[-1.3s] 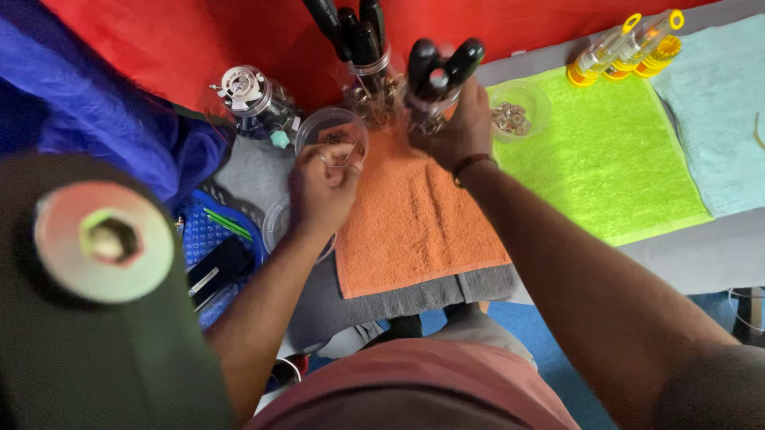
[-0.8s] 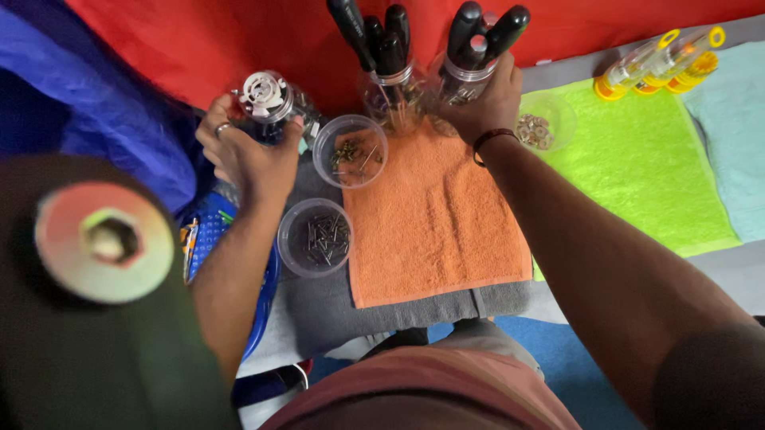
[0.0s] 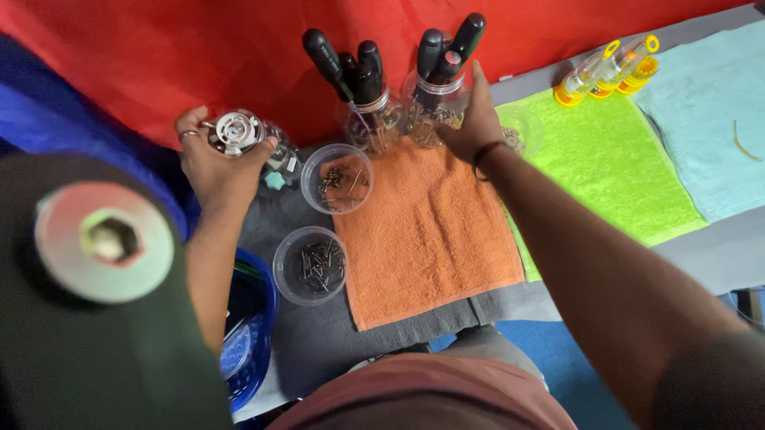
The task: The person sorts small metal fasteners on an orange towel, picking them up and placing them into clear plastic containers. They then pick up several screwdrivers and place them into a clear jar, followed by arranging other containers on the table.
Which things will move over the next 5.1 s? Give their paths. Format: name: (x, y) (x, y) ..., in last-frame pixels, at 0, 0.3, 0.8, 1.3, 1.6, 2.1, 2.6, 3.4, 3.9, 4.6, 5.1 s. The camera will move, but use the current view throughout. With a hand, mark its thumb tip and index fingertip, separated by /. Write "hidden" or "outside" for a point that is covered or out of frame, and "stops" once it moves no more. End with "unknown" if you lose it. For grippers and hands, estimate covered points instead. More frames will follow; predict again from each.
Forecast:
clear jar with black screwdrivers, one pink-tipped: (438, 102) (416, 108) stops
clear jar of black and white plastic parts: (256, 149) (250, 126) (446, 108) (560, 90) (559, 28) (529, 30) (501, 60) (491, 75) (483, 92) stops
clear plastic tub of brass screws: (337, 179) (337, 179) (337, 179) (337, 179) (337, 179) (337, 179) (337, 179) (337, 179) (337, 179) (355, 198) (425, 172)
clear plastic tub of dark nails: (311, 265) (311, 265) (311, 265) (311, 265) (311, 265) (311, 265) (311, 265) (311, 265) (290, 262) (317, 258) (364, 221)
small clear plastic tub of washers: (518, 135) (518, 135) (518, 135) (518, 135) (518, 135) (518, 135) (493, 161) (475, 161) stops
left hand: (272, 137)/(207, 111) (263, 119)/(183, 80) (453, 125)/(398, 40) (512, 127)/(484, 75) (465, 158)/(432, 158) (474, 156)/(446, 158) (453, 174)/(446, 169) (377, 191)/(369, 177) (275, 235)/(267, 214) (294, 236)/(295, 226) (331, 208)/(333, 200)
right hand: (435, 126)/(479, 62) (440, 140)/(471, 92) (436, 186)/(472, 71) (506, 151)/(564, 48) (506, 86)/outside (485, 75)/outside (466, 104)/(507, 26) (468, 100)/(531, 38) (342, 197)/(359, 181) (389, 198)/(389, 190) (454, 168)/(449, 176)

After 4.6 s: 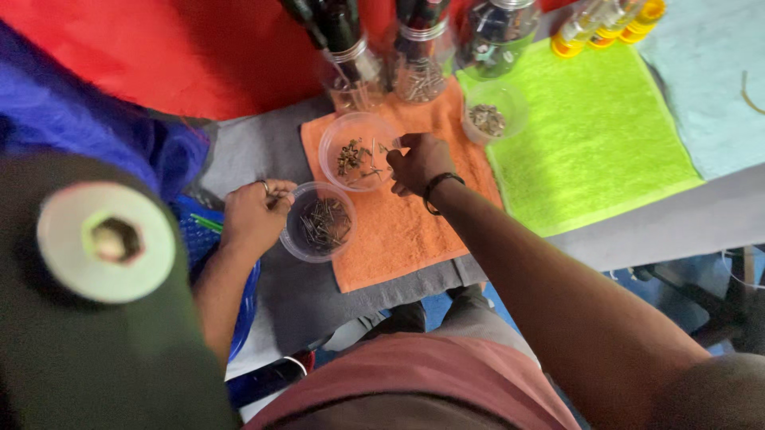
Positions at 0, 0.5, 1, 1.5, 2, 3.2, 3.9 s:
clear plastic tub of brass screws: (359, 152) (432, 118) (387, 154) (388, 163) (389, 164) (346, 156) (302, 120)
clear plastic tub of dark nails: (317, 221) (365, 181) (375, 168) (384, 172) (385, 172) (345, 164) (302, 127)
small clear plastic tub of washers: (491, 116) (491, 116) (491, 116) (475, 114) (428, 102) (347, 153) (301, 119)
left hand: (292, 198)/(292, 187) (331, 167)/(332, 159) (330, 148)/(343, 160) (347, 159)/(347, 157) (346, 153)/(354, 165) (319, 157)/(323, 164) (303, 144)/(295, 140)
right hand: (393, 156)/(392, 149) (465, 120)/(458, 131) (413, 146)/(412, 143) (493, 126)/(504, 119) (454, 109)/(458, 96) (382, 152)/(384, 140) (346, 146)/(351, 117)

